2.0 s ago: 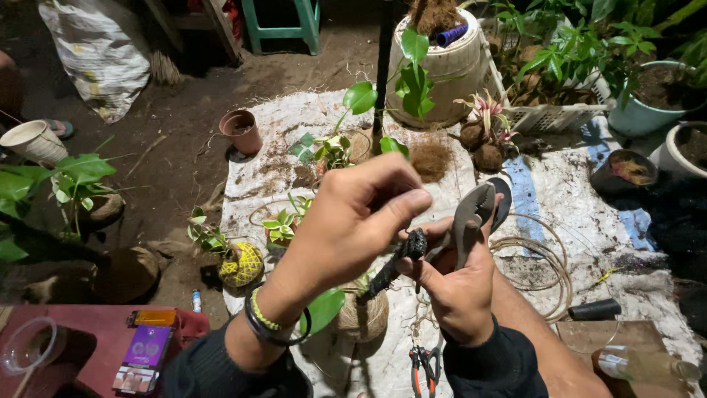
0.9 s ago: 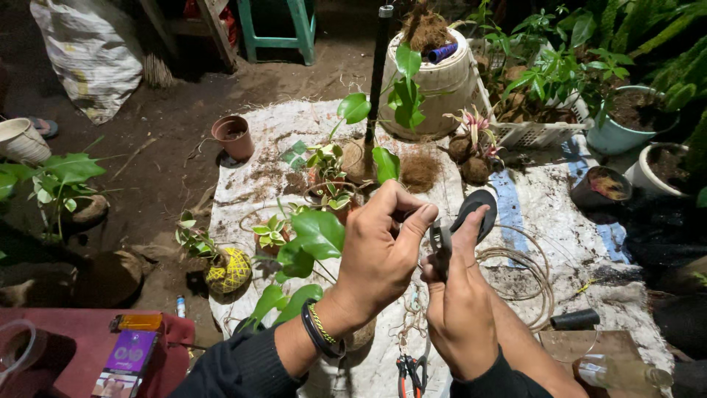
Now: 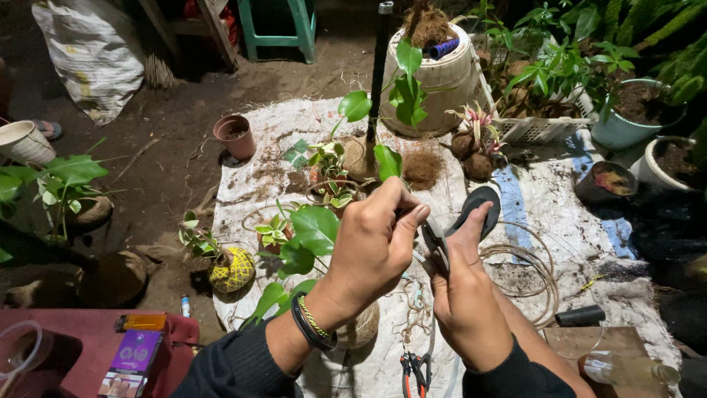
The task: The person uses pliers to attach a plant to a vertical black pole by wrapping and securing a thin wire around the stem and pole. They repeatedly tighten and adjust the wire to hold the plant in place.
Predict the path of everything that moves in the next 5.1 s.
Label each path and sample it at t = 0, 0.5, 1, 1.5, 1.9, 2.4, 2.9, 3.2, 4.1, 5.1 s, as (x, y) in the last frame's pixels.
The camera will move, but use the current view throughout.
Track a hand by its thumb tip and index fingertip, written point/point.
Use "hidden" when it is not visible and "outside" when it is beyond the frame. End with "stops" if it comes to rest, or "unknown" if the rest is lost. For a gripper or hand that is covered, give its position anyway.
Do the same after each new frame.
grey metal pliers: (437, 250) (444, 270) (447, 280) (454, 274) (457, 272) (456, 273) (453, 289) (509, 263) (544, 303) (480, 315)
black pole with leafy plant in twine ball: (365, 296) (365, 293) (370, 293) (373, 295) (373, 297) (373, 297) (374, 298) (375, 297) (376, 279) (374, 293)
short piece of thin wire: (425, 219) (427, 211) (439, 222) (443, 223) (449, 226) (448, 232) (444, 218) (477, 236) hidden (462, 294)
left hand: (424, 205)/(411, 210) (412, 196)/(408, 204) (416, 204)/(416, 208) (423, 213)/(422, 215) (429, 221)/(428, 222) (423, 228)/(435, 226) (436, 207)/(425, 211) (472, 222)/(458, 225) (418, 189)/(421, 229) (439, 218)/(427, 198)
right hand: (437, 267)/(433, 237) (445, 284)/(422, 257) (461, 298)/(411, 276) (469, 288)/(440, 287) (469, 286)/(448, 309) (465, 287)/(456, 322) (446, 298)/(422, 295) (475, 263)/(468, 243) (518, 296)/(519, 300) (471, 319)/(465, 312)

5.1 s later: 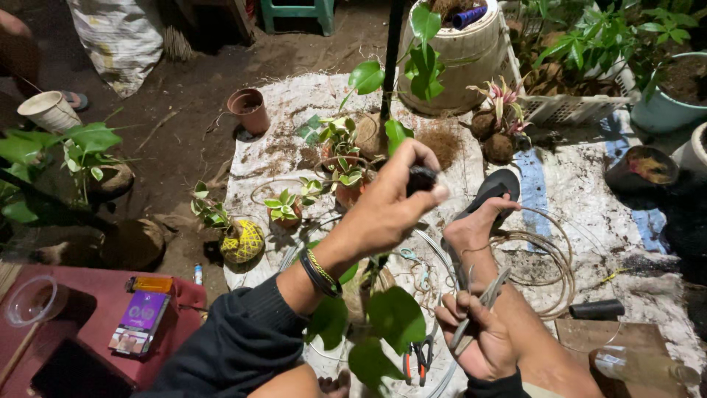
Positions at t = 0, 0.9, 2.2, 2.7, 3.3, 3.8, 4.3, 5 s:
grey metal pliers: (487, 298) (467, 305) (550, 265) (548, 234) (497, 241) (463, 265) (458, 263) (513, 195)
black pole with leafy plant in twine ball: (373, 268) (365, 251) (391, 272) (390, 271) (385, 270) (387, 271) stops
short piece of thin wire: (470, 276) hidden (489, 251) (496, 216) (456, 232) (455, 234) (453, 237) (455, 210)
left hand: (445, 194)/(434, 172) (394, 178)/(388, 179) (459, 213)/(449, 212) (462, 208)/(452, 214) (454, 204)/(451, 203) (453, 209)/(459, 206) (455, 212)/(462, 209) (459, 220)/(448, 205)
right hand: (477, 302)/(472, 294) (454, 325)/(448, 284) (512, 272)/(519, 247) (491, 247)/(511, 193) (473, 254)/(471, 236) (456, 274)/(461, 245) (457, 272)/(456, 245) (472, 217)/(481, 198)

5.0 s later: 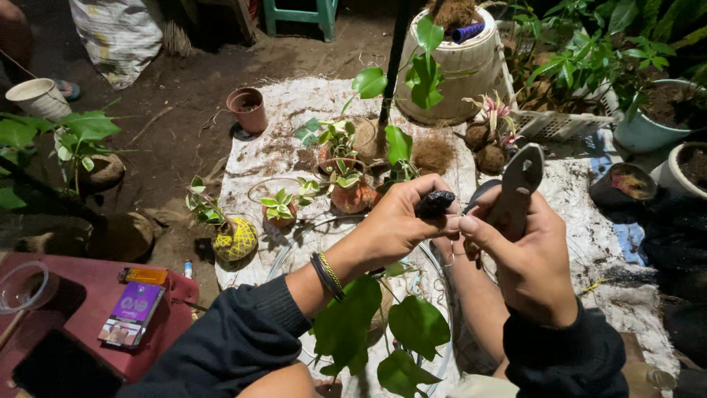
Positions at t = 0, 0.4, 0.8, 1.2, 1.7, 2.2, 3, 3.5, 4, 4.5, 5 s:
grey metal pliers: (511, 205) (535, 198) (552, 199) (552, 198) (618, 263) (644, 249) (575, 236) (578, 274) (586, 257) (560, 248) (588, 241)
black pole with leafy plant in twine ball: (387, 279) (387, 278) (391, 281) (389, 283) (411, 323) (404, 323) (406, 315) (411, 320) (411, 319) (404, 305) (391, 273)
short piece of thin wire: (455, 217) (466, 229) (486, 227) (498, 215) (518, 226) (534, 235) (519, 218) (515, 230) (512, 229) (491, 223) (481, 235)
left hand: (460, 226)/(449, 212) (453, 226)/(457, 209) (460, 220)/(471, 215) (460, 212)/(469, 204) (511, 280)/(511, 257) (480, 265)/(492, 250) (497, 262)/(501, 221) (489, 272)/(510, 227) (494, 272)/(506, 233) (490, 276)/(476, 243) (462, 260)/(464, 232)
right hand: (472, 224)/(481, 207) (484, 223)/(502, 201) (504, 215)/(507, 195) (505, 189)/(514, 184) (547, 229)/(565, 227) (578, 229)/(583, 222) (527, 197)/(552, 202) (522, 217)/(547, 220) (520, 219)/(542, 211) (512, 218)/(528, 203) (508, 248)/(509, 231)

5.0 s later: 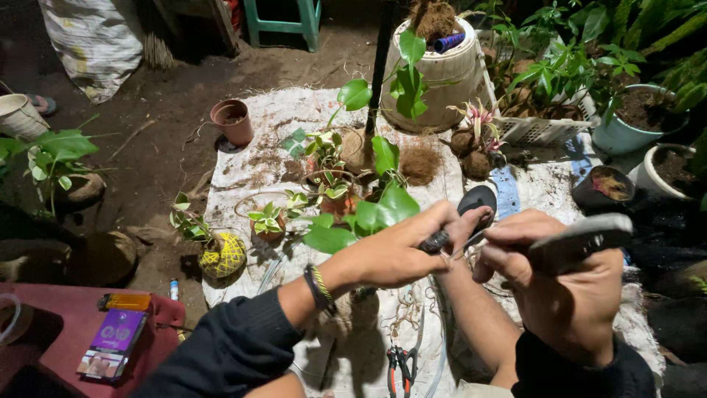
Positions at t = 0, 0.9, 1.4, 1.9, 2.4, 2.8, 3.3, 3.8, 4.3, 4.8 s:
grey metal pliers: (572, 245) (547, 237) (524, 230) (535, 346) (594, 380) outside (544, 382) (588, 358) (595, 318) (525, 318)
black pole with leafy plant in twine ball: (381, 282) (359, 268) (353, 253) (397, 334) (387, 392) (373, 370) (403, 337) (434, 318) (437, 322) (399, 353)
short piece of thin wire: (468, 242) (444, 237) (426, 232) (452, 344) (501, 378) outside outside (528, 363) (540, 337) (470, 325)
left hand: (451, 266)/(452, 238) (445, 238)/(425, 230) (438, 222)/(425, 225) (444, 338)/(422, 338) (439, 337)/(414, 347) (400, 277)/(397, 302) (414, 289)/(416, 268) (453, 291)/(473, 243) (488, 280)/(482, 249) (452, 306)/(444, 289)
right hand: (495, 254)/(495, 237) (474, 250)/(483, 231) (458, 242)/(465, 227) (495, 352)/(483, 336) (527, 388)/(538, 369) outside/(557, 394) outside/(504, 386) (549, 369)/(544, 351) (567, 329)/(560, 315) (494, 330)/(495, 308)

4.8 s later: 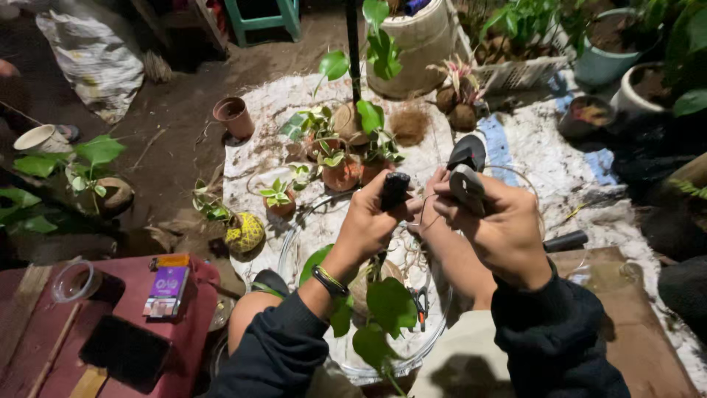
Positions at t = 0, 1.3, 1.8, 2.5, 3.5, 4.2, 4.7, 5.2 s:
grey metal pliers: (467, 190) (477, 177) (469, 176) (469, 161) (467, 144) (475, 181) (432, 201) (437, 219)
black pole with leafy plant in twine ball: (379, 252) (379, 264) (373, 270) (374, 267) (373, 265) (377, 267) (380, 266) (385, 266)
short piece of thin wire: (425, 207) (425, 195) (418, 194) (416, 185) (416, 166) (435, 233) stops
left hand: (417, 206)/(409, 194) (420, 201)/(423, 186) (417, 201)/(421, 189) (416, 196)/(418, 195) (416, 197)/(422, 185) (423, 220)/(426, 198) (428, 233)/(431, 221) (437, 237)/(431, 225)
right hand: (444, 206)/(443, 189) (440, 195)/(441, 181) (433, 189)/(432, 179) (428, 182)/(425, 169) (426, 173)/(424, 165) (446, 198)/(451, 191) (417, 214)/(415, 212) (428, 217)/(421, 223)

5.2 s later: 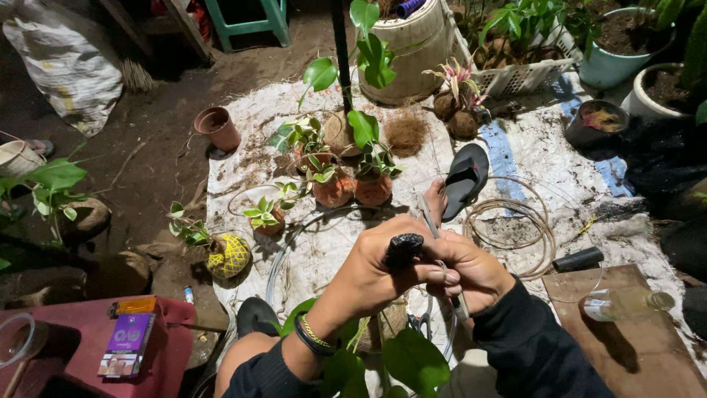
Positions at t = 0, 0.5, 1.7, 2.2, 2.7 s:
grey metal pliers: (440, 243) (445, 249) (455, 280) (455, 280) (468, 287)
black pole with leafy plant in twine ball: (378, 310) (375, 312) (377, 322) stops
short piece of thin wire: (442, 265) (430, 238) (429, 241) (429, 241) (445, 250)
left hand: (440, 273)/(432, 258) (430, 245)/(430, 243) (427, 251)/(427, 242) (427, 249)/(427, 243) (442, 267)/(445, 250)
right hand: (429, 241)/(421, 247) (440, 249)/(423, 243) (476, 297)/(448, 290) (475, 295)/(449, 289) (491, 302)/(462, 300)

